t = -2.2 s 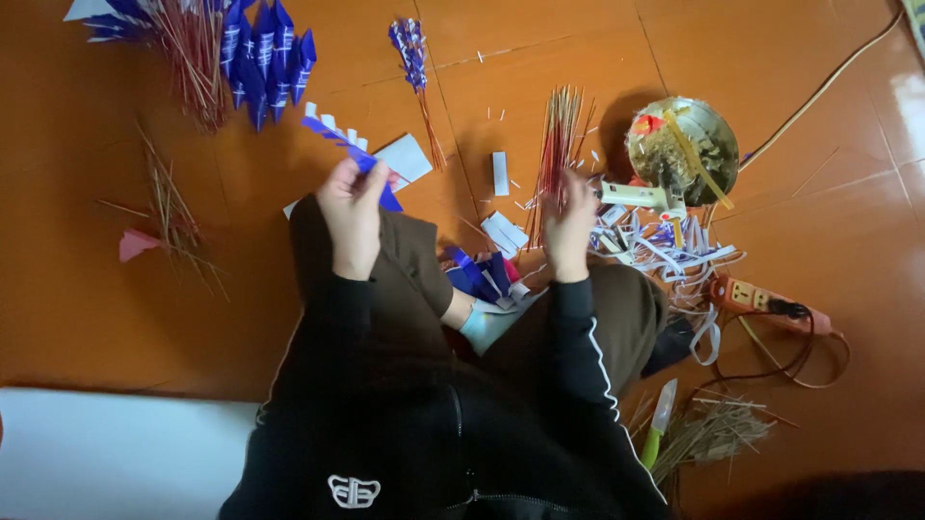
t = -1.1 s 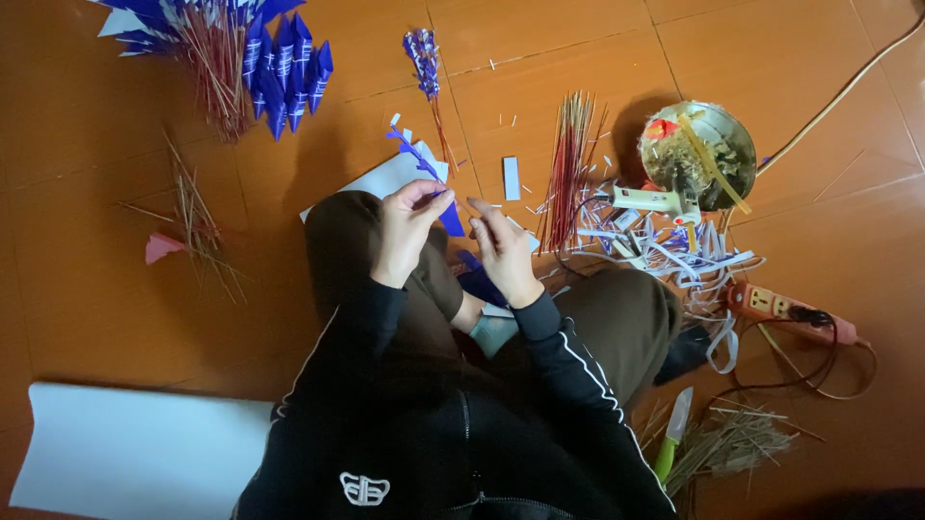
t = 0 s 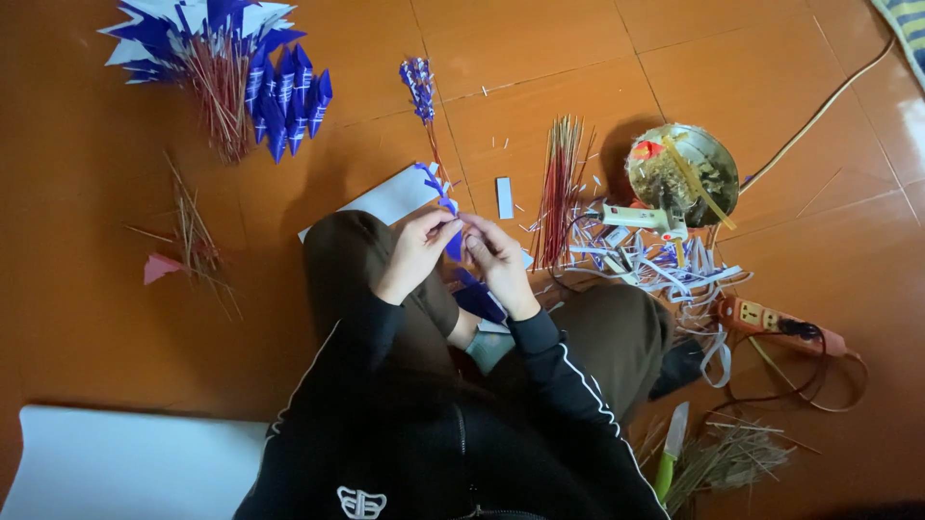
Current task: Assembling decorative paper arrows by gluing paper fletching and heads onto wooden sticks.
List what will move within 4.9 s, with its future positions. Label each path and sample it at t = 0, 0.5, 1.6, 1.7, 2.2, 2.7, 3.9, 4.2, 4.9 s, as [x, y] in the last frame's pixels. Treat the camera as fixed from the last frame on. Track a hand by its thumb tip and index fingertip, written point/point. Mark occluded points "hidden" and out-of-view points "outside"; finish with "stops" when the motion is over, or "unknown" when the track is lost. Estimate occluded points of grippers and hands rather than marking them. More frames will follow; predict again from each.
blue and white fringed paper strip: [445, 205] [455, 211] [454, 217] [455, 226] [463, 247] [471, 248] stops
thin red wooden stick: [468, 222] [473, 224] [512, 200] [522, 200] [639, 205] hidden [703, 228] [704, 232] [680, 212]
white hot glue gun: [645, 218] [645, 218] [645, 218] [645, 218] [645, 218] [674, 223] [711, 220] [715, 218] [707, 221]
left hand: [463, 223]/[460, 229] [460, 224]/[454, 197] [458, 227]/[453, 227] [462, 231]/[457, 230] [466, 252]/[463, 250] [471, 256]/[467, 254] stops
right hand: [471, 238]/[460, 215] [478, 238]/[471, 213] [515, 218]/[512, 215] [522, 217]/[520, 214] [622, 214]/[625, 214] [644, 232]/[653, 225] [669, 203]/[665, 210] [670, 202]/[664, 209] [648, 215]/[647, 220]

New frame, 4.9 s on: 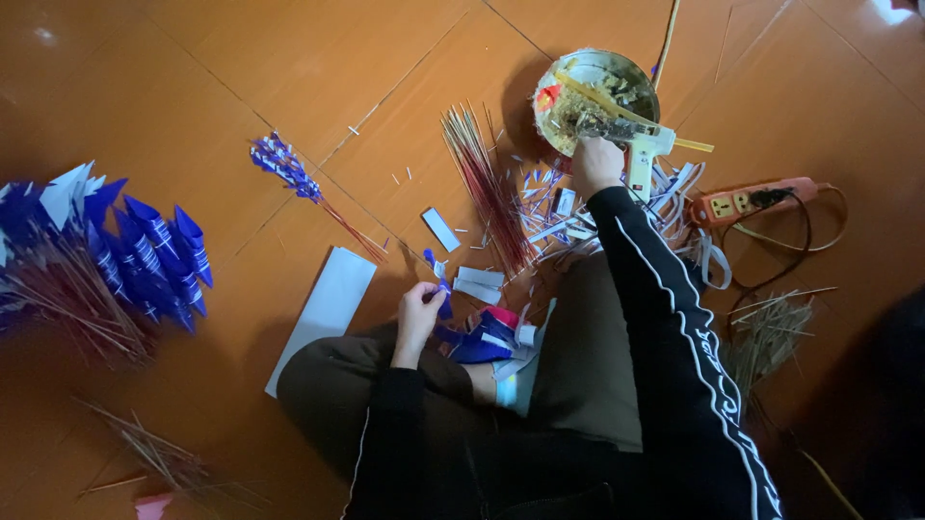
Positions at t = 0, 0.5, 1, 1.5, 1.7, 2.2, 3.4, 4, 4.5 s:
blue and white fringed paper strip: [441, 282] [437, 278] [422, 283] [384, 316] [381, 326] [388, 343] [308, 394] [332, 384] [327, 383]
thin red wooden stick: [613, 140] [534, 184] [422, 247] [406, 315] [382, 304] [389, 290] [367, 353] [373, 370] [373, 363]
white hot glue gun: [647, 144] [645, 144] [627, 172] stops
left hand: [446, 294]/[441, 291] [444, 290]/[439, 287] [433, 299]/[425, 295] [379, 323]/[362, 306] [367, 334]/[367, 324] [374, 361]/[389, 362] [302, 378]/[281, 370] [306, 383]/[296, 386] [312, 388]/[307, 389]
right hand: [584, 158]/[585, 163] [590, 162]/[589, 159] [418, 273]/[420, 271] [392, 317]/[390, 319] [391, 330]/[381, 319] [396, 330]/[397, 328] [397, 351]/[369, 354] [398, 366]/[371, 375] [405, 358]/[377, 365]

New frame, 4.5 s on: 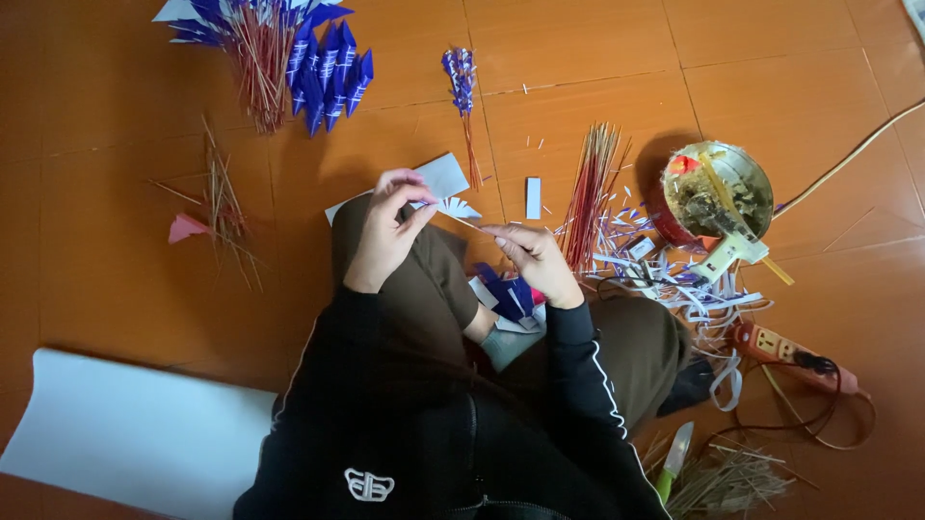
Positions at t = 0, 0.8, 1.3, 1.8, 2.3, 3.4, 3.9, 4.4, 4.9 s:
blue and white fringed paper strip: [448, 208] [457, 220] [446, 211] [447, 205] [451, 204] [460, 205] [512, 184] [553, 193] [543, 206]
thin red wooden stick: [477, 227] [472, 234] [474, 230] [471, 225] [476, 228] [480, 233] [522, 220] [559, 222] [553, 228]
left hand: [437, 203]/[434, 200] [456, 216]/[449, 212] [462, 211]/[452, 203] [464, 210]/[456, 209] [471, 213]/[464, 214] [465, 220]/[462, 228] [488, 243]/[489, 242] [481, 299]/[468, 292] [501, 238]/[505, 235]
right hand: [499, 241]/[479, 230] [475, 239]/[471, 246] [478, 234]/[479, 241] [476, 231]/[477, 243] [478, 234]/[477, 237] [495, 246]/[490, 235] [523, 242]/[522, 223] [560, 234]/[556, 220] [557, 236]/[551, 226]

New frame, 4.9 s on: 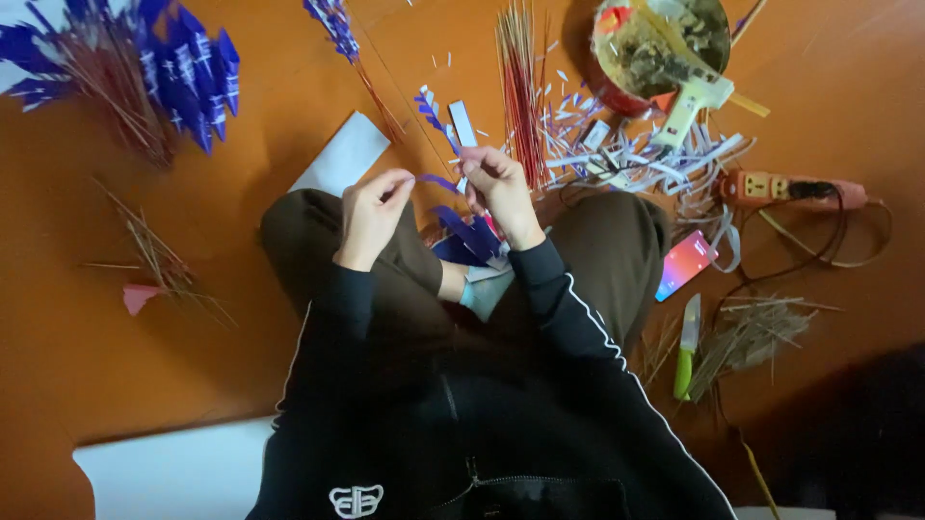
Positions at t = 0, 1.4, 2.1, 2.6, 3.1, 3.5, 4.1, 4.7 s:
blue and white fringed paper strip: [441, 133] [440, 166] [423, 206] [421, 210] [422, 213] [426, 210] [420, 173] [419, 179]
thin red wooden stick: [461, 155] [468, 197] [447, 256] [445, 257] [446, 260] [449, 255] [454, 198] [444, 191]
left hand: [412, 186]/[414, 181] [447, 176]/[439, 168] [426, 205]/[422, 202] [423, 208]/[419, 207] [426, 214]/[423, 211] [428, 211]/[426, 209] [434, 177]/[428, 173] [435, 189]/[430, 186]
right hand: [468, 161]/[458, 153] [489, 202]/[482, 199] [657, 311]/[664, 296] [661, 328]/[674, 312] [658, 313]/[661, 289] [669, 247]/[653, 228] [453, 205]/[446, 189] [458, 204]/[442, 190]

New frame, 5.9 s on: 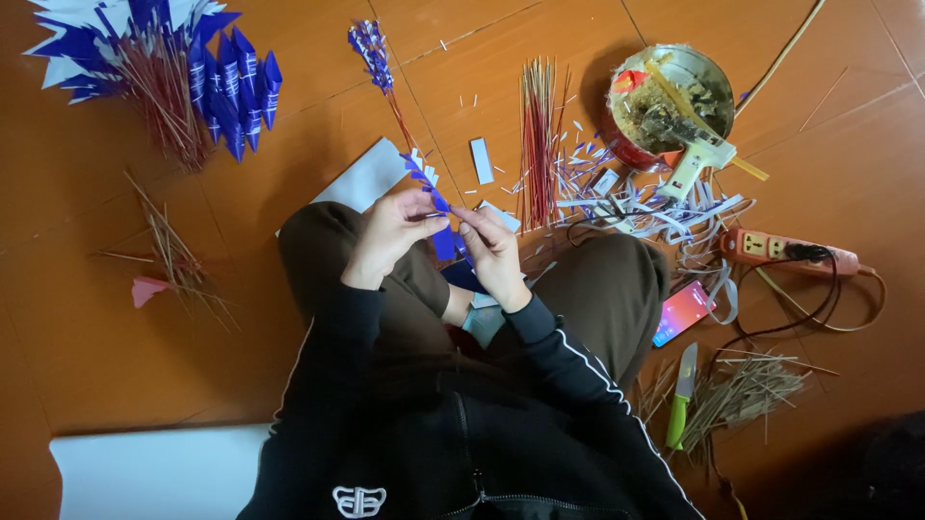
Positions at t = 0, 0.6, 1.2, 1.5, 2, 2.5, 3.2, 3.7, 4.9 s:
left hand: [449, 221]/[441, 203] [443, 216]/[436, 209] [444, 214]/[438, 203] [444, 220]/[437, 193] [446, 222]/[441, 199] [437, 213]/[430, 186] [452, 216]/[440, 194] [455, 213]/[445, 209] [455, 218]/[449, 214]

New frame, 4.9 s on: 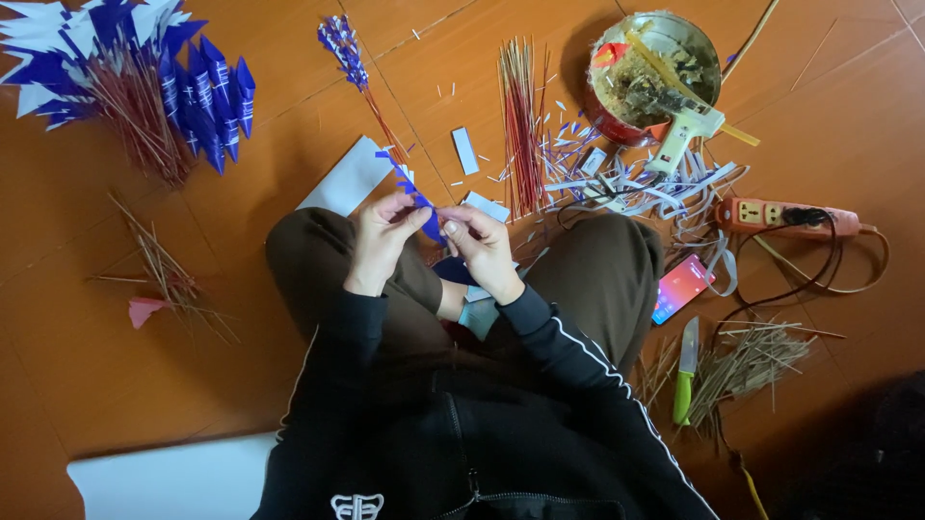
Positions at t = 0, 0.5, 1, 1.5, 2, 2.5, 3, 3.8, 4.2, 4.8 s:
blue and white fringed paper strip: [415, 195] [414, 188] [416, 189] [397, 184] [399, 187] [409, 192] [411, 188] [392, 173] [388, 172] [397, 177]
left hand: [434, 211]/[428, 207] [429, 205]/[425, 202] [433, 207]/[426, 204] [414, 194]/[411, 198] [418, 192]/[417, 197] [416, 195]/[419, 196] [432, 204]/[424, 199] [407, 187]/[393, 182] [411, 189]/[383, 174] [420, 194]/[388, 171]
right hand: [448, 221]/[437, 206] [449, 218]/[436, 206] [451, 217]/[438, 209] [434, 223]/[437, 226] [438, 220]/[435, 220] [447, 218]/[434, 207] [440, 218]/[435, 215] [434, 224]/[435, 225] [428, 224]/[431, 203] [438, 214]/[428, 197]

